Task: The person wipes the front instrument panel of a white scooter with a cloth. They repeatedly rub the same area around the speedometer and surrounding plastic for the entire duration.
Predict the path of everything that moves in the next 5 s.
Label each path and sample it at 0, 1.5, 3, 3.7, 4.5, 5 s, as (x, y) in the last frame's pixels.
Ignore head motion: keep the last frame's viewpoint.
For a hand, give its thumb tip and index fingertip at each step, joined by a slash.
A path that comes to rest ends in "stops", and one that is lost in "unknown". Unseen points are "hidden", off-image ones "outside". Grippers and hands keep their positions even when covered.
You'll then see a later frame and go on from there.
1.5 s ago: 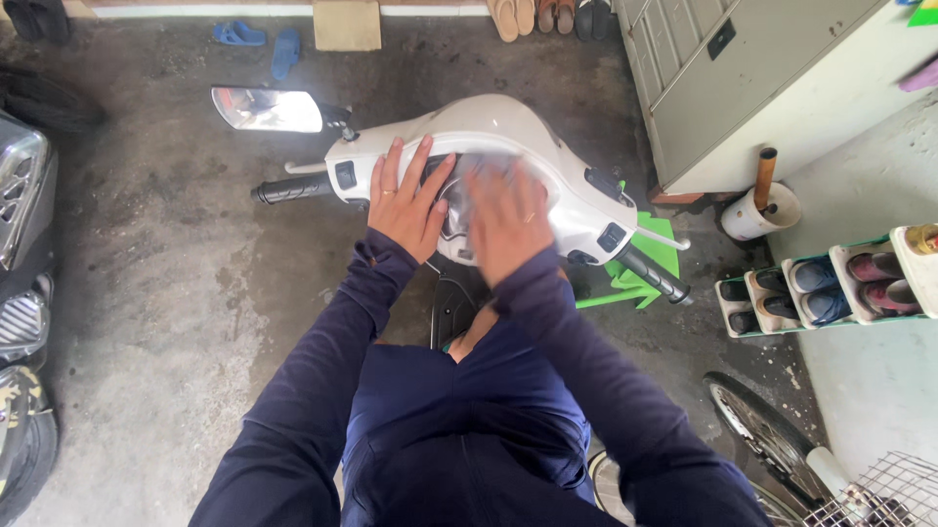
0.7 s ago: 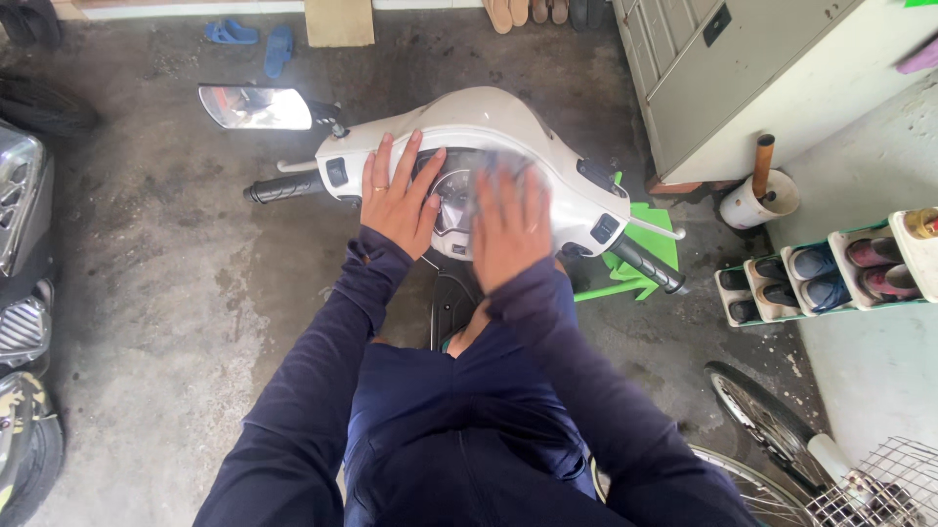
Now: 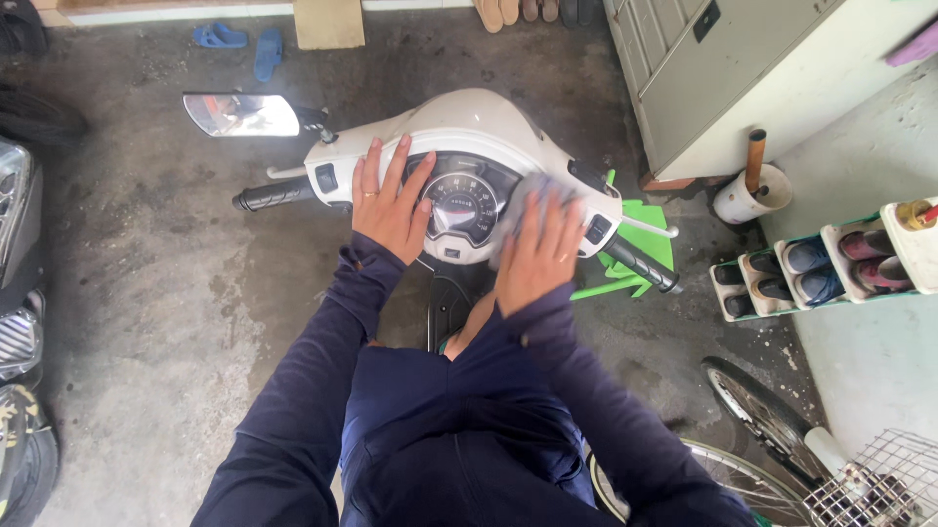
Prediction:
grey cloth: (531, 209) (490, 168) (501, 167) (549, 200) (472, 189) (468, 182)
left hand: (429, 200)/(434, 156) (427, 204)/(433, 158) (428, 203)/(434, 159) (426, 201)/(432, 158) (426, 200)/(433, 158) (523, 231)/(497, 166)
right hand: (507, 231)/(531, 193) (458, 199)/(457, 157) (471, 188)/(472, 144) (525, 219)/(552, 181) (437, 217)/(434, 177) (537, 206)/(532, 154)

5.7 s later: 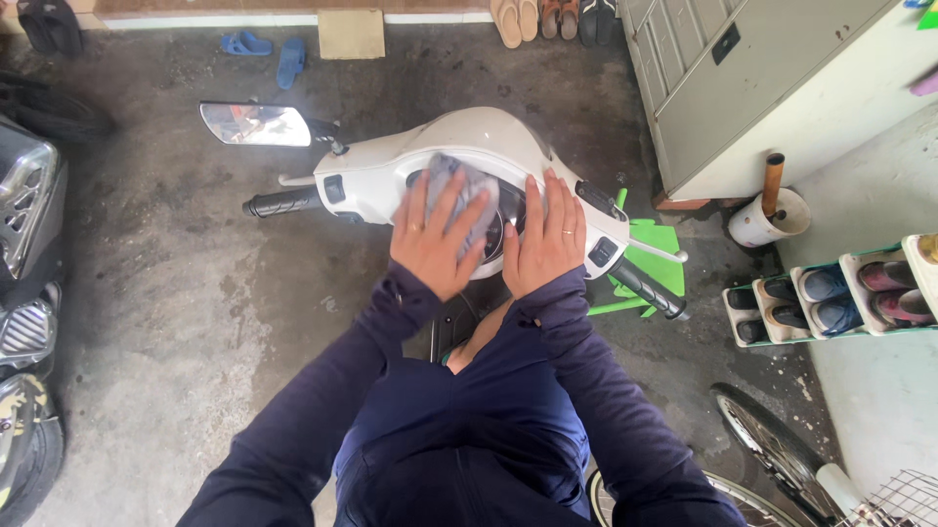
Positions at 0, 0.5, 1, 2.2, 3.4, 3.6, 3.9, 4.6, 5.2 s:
grey cloth: (456, 193) (434, 165) (405, 182) (445, 178) (451, 189) (461, 199) (442, 196) (376, 188) (428, 203)
left hand: (484, 239)/(486, 194) (471, 202)/(466, 155) (430, 213)/(429, 169) (475, 210)/(478, 164) (475, 222)/(478, 179) (487, 242)/(491, 196) (467, 236)/(468, 194) (403, 207)/(393, 167) (457, 232)/(452, 189)

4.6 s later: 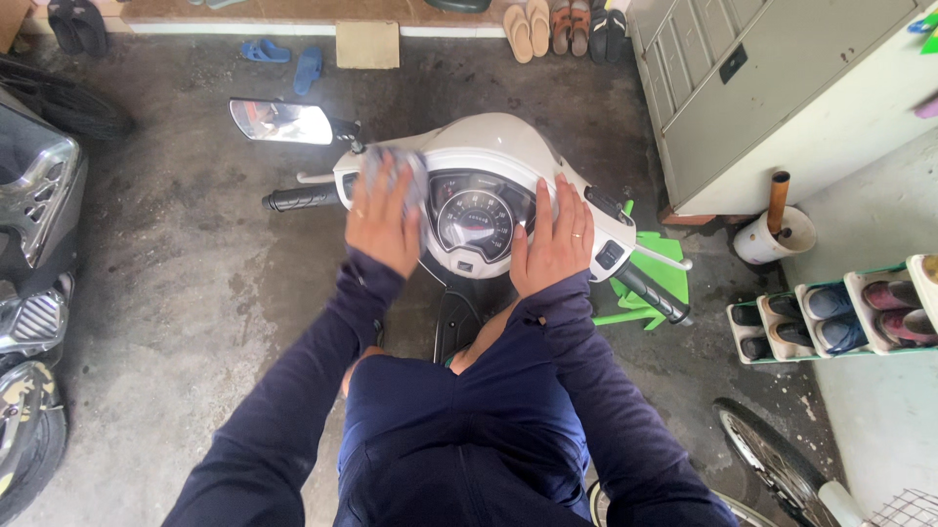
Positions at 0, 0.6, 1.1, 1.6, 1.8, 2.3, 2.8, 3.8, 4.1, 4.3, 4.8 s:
grey cloth: (393, 183) (443, 199) (467, 165) (462, 169) (480, 214) (457, 166) (448, 193) (380, 161) (380, 162) (438, 202) (465, 169)
left hand: (418, 203)/(410, 164) (469, 228)/(466, 186) (496, 203)/(501, 160) (491, 198)/(492, 153) (503, 252)/(510, 210) (486, 196)/(485, 148) (474, 224)/(478, 183) (409, 180)/(395, 140) (410, 185)/(395, 144) (459, 233)/(458, 192) (494, 203)/(500, 156)

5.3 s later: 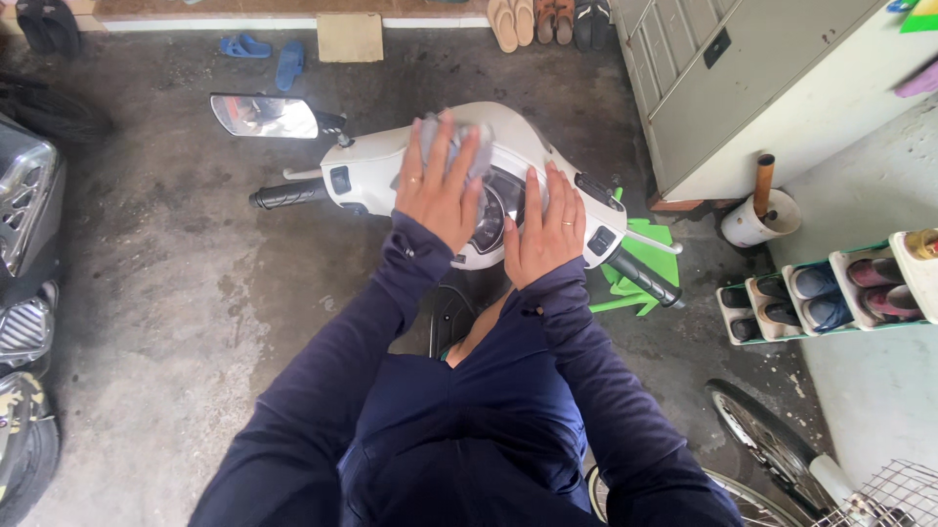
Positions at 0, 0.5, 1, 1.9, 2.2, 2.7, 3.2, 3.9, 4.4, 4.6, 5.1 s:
grey cloth: (450, 154) (468, 199) (430, 161) (367, 161) (369, 162) (465, 185) (512, 179) (500, 183) (492, 233) (561, 192) (521, 229)
left hand: (478, 177)/(476, 130) (492, 239)/(497, 196) (459, 194)/(452, 145) (399, 187)/(382, 145) (400, 188)/(384, 147) (485, 218)/(489, 173) (469, 213)/(488, 151) (435, 197)/(442, 155) stops
right hand: (504, 217)/(530, 172) (507, 214)/(530, 169) (507, 215)/(526, 169) (507, 215)/(528, 169) (503, 214)/(527, 168) (507, 216)/(530, 169) (473, 213)/(493, 167) (472, 209)/(475, 165) (468, 263)/(472, 225) (533, 215)/(557, 178) (495, 249)/(499, 215)

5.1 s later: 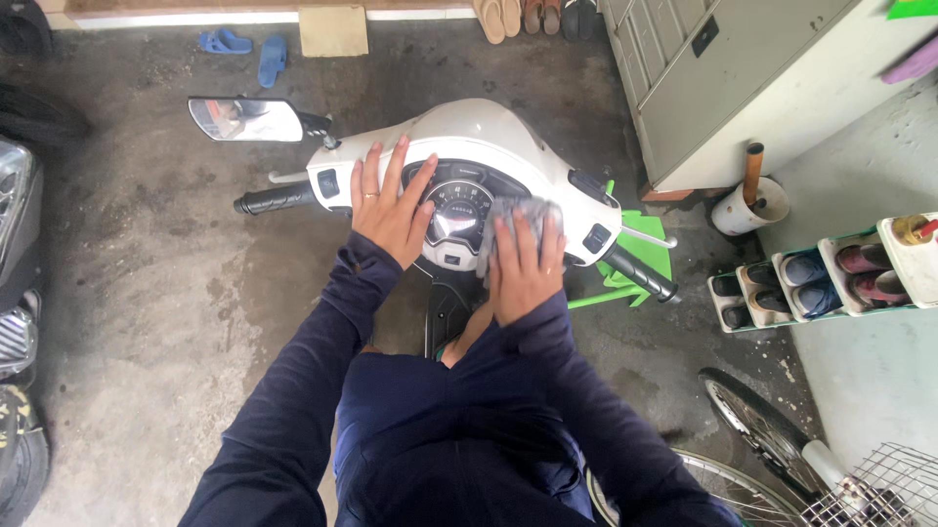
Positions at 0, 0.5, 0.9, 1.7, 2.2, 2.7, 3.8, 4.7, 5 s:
grey cloth: (520, 231) (498, 170) (472, 209) (499, 179) (494, 238) (555, 208) (482, 187) (472, 210) (480, 230)
right hand: (494, 252)/(498, 218) (462, 197)/(464, 158) (445, 244)/(437, 205) (473, 203)/(474, 161) (471, 262)/(471, 224) (527, 226)/(549, 187) (452, 211)/(452, 171) (445, 236)/(438, 198) (456, 248)/(452, 213)

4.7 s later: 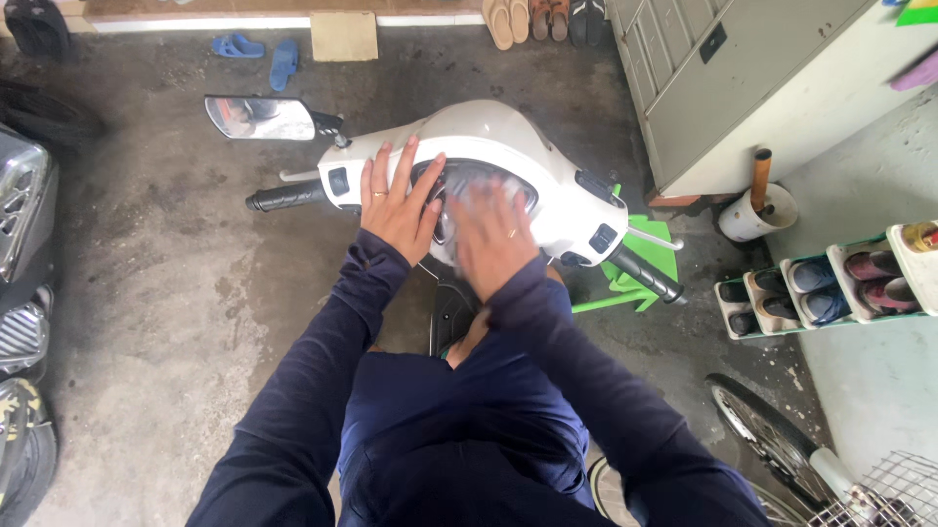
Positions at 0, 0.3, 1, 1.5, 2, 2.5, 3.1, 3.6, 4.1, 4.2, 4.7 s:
grey cloth: (481, 209) (489, 229) (560, 195) (477, 211) (493, 173) (496, 180) (492, 221) (541, 223) (497, 186) (491, 182) (475, 171)
left hand: (439, 200)/(443, 159) (439, 200)/(443, 158) (439, 199)/(441, 157) (438, 202)/(441, 159) (438, 204)/(441, 160) (437, 201)/(441, 160) (437, 201)/(441, 160) (439, 200)/(442, 158) (439, 203)/(441, 159) (437, 203)/(440, 157) (515, 211)/(518, 164)
right hand: (454, 234)/(448, 196) (464, 247)/(461, 211) (546, 211)/(563, 174) (450, 233)/(447, 197) (465, 197)/(466, 154) (469, 196)/(466, 157) (469, 239)/(468, 206) (525, 239)/(540, 204) (469, 208)/(472, 173) (465, 203)/(471, 165) (537, 213)/(548, 170)

